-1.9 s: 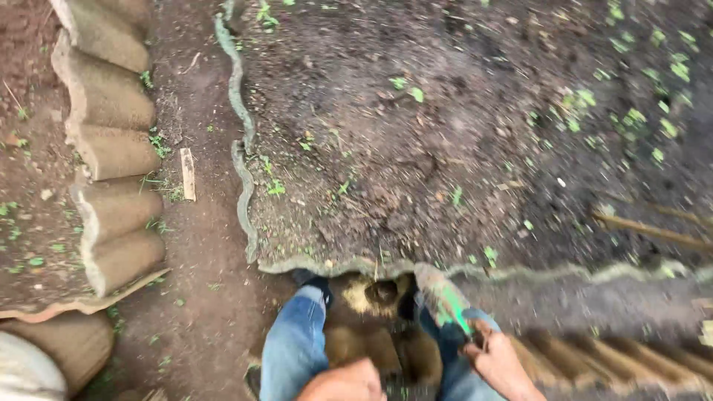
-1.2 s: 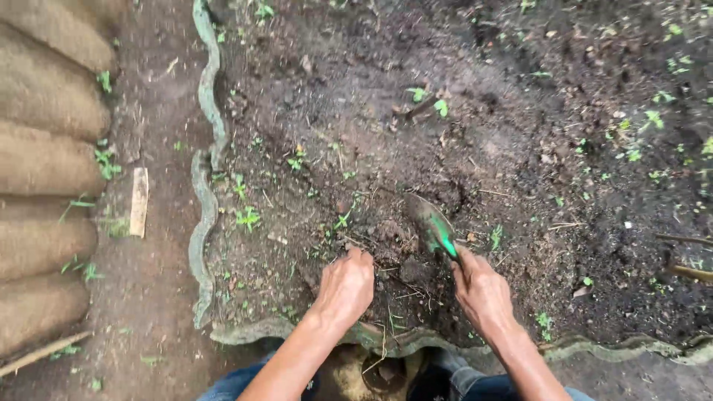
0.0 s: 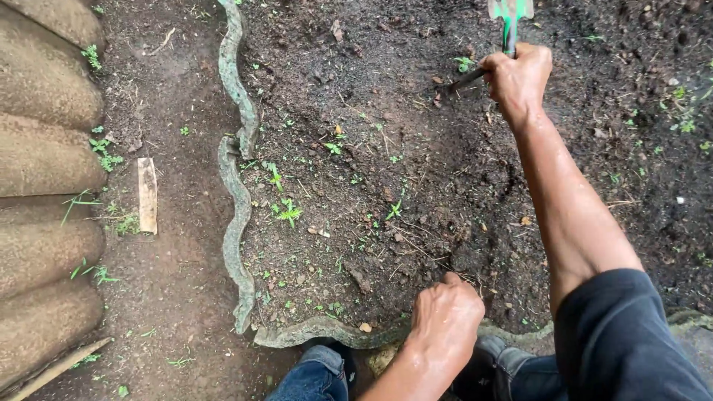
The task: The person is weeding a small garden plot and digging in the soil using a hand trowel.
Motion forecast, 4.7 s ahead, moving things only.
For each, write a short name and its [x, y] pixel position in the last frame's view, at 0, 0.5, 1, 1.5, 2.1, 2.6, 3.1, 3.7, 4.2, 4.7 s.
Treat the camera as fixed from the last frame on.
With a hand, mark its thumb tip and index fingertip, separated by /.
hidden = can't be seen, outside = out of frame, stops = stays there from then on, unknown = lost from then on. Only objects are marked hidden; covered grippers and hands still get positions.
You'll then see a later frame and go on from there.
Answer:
green hand trowel: [510, 16] [535, 47] [506, 149] [467, 171] [394, 140] [409, 89] [433, 168] [412, 92] [389, 161] [390, 124]
left hand: [451, 321]/[452, 300] [443, 314]/[445, 292] [445, 323]/[455, 301] [467, 339]/[471, 314] [447, 353]/[454, 331] [451, 358]/[452, 333] [441, 347]/[446, 322] [443, 345]/[446, 317] [453, 340]/[457, 310] [441, 360]/[449, 321]
right hand: [487, 58]/[490, 64] [509, 64]/[512, 71] [522, 164]/[518, 163] [489, 193]/[497, 208] [406, 149]/[411, 160] [425, 110]/[427, 113] [442, 182]/[447, 184] [422, 103]/[421, 109] [409, 168]/[416, 177] [423, 136]/[422, 149]

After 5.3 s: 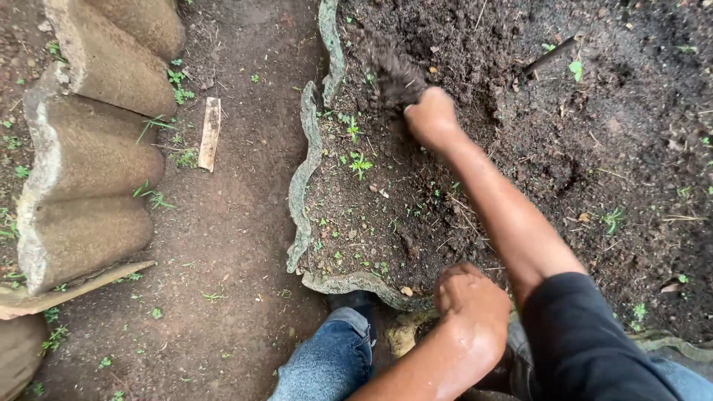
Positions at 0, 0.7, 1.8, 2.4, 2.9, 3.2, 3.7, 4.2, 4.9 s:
green hand trowel: [408, 91] [453, 114] [414, 39] [401, 71] [390, 95] [439, 82] [392, 119] [449, 59] [546, 186]
left hand: [474, 325]/[468, 306] [479, 330]/[477, 305] [472, 320]/[474, 289] [482, 341]/[473, 332] [470, 327]/[456, 301] [472, 345]/[468, 311] [468, 307]/[460, 284] [472, 336]/[466, 306] [478, 346]/[475, 331]
right hand: [413, 110]/[412, 118] [460, 125]/[460, 131] [436, 68]/[436, 74] [387, 84]/[385, 91] [392, 105]/[390, 120] [448, 98]/[443, 123] [395, 122]/[396, 125] [462, 85]/[470, 86] [554, 211]/[560, 221]

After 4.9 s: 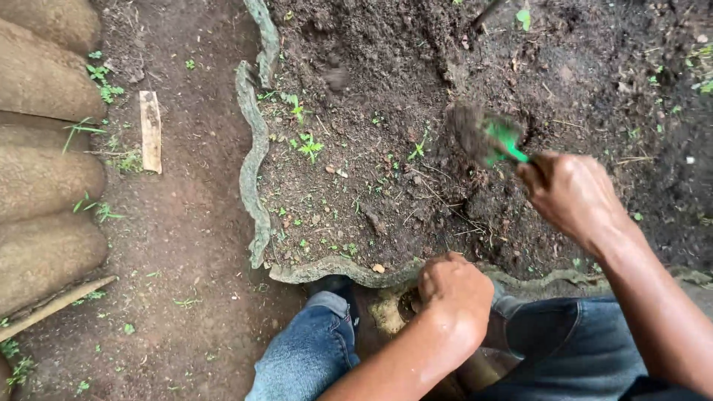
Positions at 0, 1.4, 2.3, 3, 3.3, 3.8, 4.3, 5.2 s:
green hand trowel: [504, 143] [450, 207] stops
bunch of leafy green weeds: [310, 146] [292, 140] [276, 127] [270, 75] [298, 109] [299, 91] [201, 153] hidden
left hand: [455, 309]/[452, 295] [177, 131]/[34, 78] [187, 114]/[95, 63] [167, 110]/[103, 64] [156, 108]/[94, 66] [141, 114]/[72, 66] [415, 147]/[342, 75] [130, 166]/outside
right hand: [521, 167]/[528, 176] [338, 139]/[335, 129] [320, 131]/[320, 121] [322, 82]/[320, 81] [344, 113]/[343, 110] [346, 97]/[345, 95] [313, 117]/[314, 104] [378, 214]/[376, 195]

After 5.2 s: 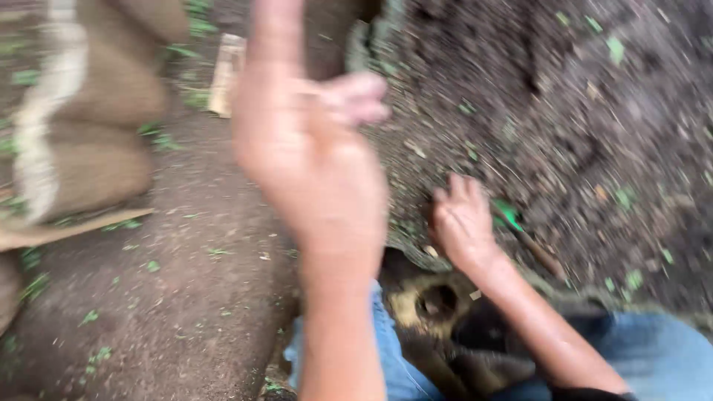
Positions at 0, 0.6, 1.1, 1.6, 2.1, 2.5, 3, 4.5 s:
green hand trowel: [513, 221] [554, 236] [481, 122] [482, 87] [511, 181] [532, 171] [561, 156] hidden
left hand: [322, 93]/outside [359, 77]/[389, 5] [387, 56]/outside [385, 65]/[382, 16] [400, 50]/outside [427, 57]/[432, 12] [472, 54]/[484, 11] [459, 59]/[463, 11]
right hand: [439, 211]/[441, 192] [560, 264]/[558, 250] [489, 133]/[490, 141] [491, 90]/[497, 112] [509, 198]/[518, 215] [435, 158]/[434, 163] [530, 175]/[520, 194] [453, 89]/[454, 92]

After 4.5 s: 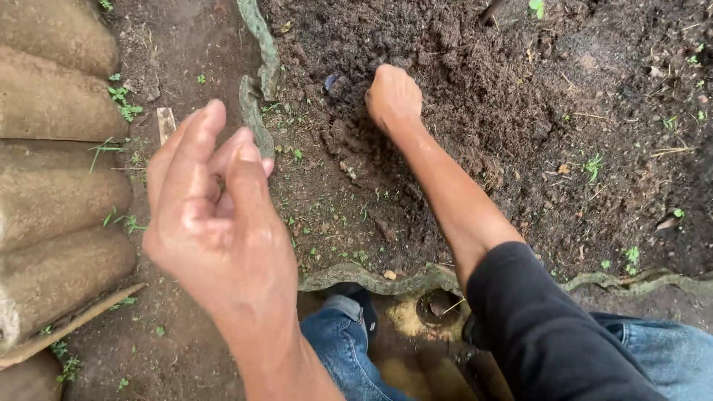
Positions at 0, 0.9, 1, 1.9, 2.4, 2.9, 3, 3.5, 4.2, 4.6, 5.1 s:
green hand trowel: hidden [460, 194] [482, 208] [430, 137] [453, 131] [475, 124] [486, 128] [460, 128] [427, 129] [509, 139] [409, 95]
left hand: [237, 158]/[215, 117] [304, 118]/[312, 97] [305, 104]/[315, 85] [382, 286]/[373, 288] [470, 226]/[454, 230] [453, 227]/[448, 223] [436, 213]/[439, 199] [407, 179]/[393, 160] [402, 176]/[391, 161] [400, 175]/[389, 158] [398, 174]/[383, 156]
right hand: [381, 94]/[385, 95] [477, 217]/[471, 238] [495, 237]/[490, 258] [435, 163]/[433, 167] [417, 137]/[422, 143] [472, 142]/[458, 154] [489, 144]/[472, 156] [386, 125]/[384, 128] [422, 146]/[415, 157] [518, 156]/[501, 174] [430, 111]/[426, 114]

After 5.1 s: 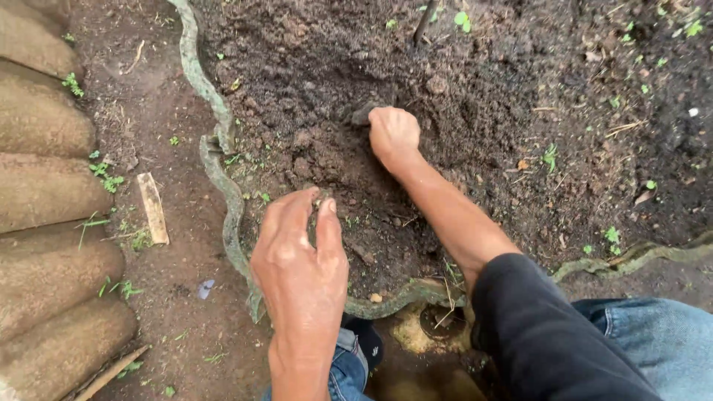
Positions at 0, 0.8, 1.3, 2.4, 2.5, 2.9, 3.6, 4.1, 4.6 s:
green hand trowel: [363, 115] [448, 151] [430, 133] [495, 224] [467, 211] [439, 178] [513, 212] [515, 232] [517, 235]
thin dry straw stalk: [449, 294] [449, 294] [449, 294] [449, 294] [449, 294] [449, 294] [449, 294] [449, 294] [440, 253]
left hand: [323, 206]/[308, 191] [342, 199]/[327, 181] [335, 201]/[321, 185] [230, 218]/[182, 187] [229, 222]/[184, 194] [386, 224]/[382, 232] [399, 241]/[395, 246] [396, 238]/[401, 241] [385, 258]/[383, 255]
right hand: [386, 125]/[384, 128] [457, 165]/[449, 179] [433, 145]/[423, 163] [516, 249]/[532, 258] [486, 233]/[496, 240] [452, 195]/[466, 196] [540, 229]/[547, 234] [540, 248]/[553, 252] [546, 254]/[558, 262]

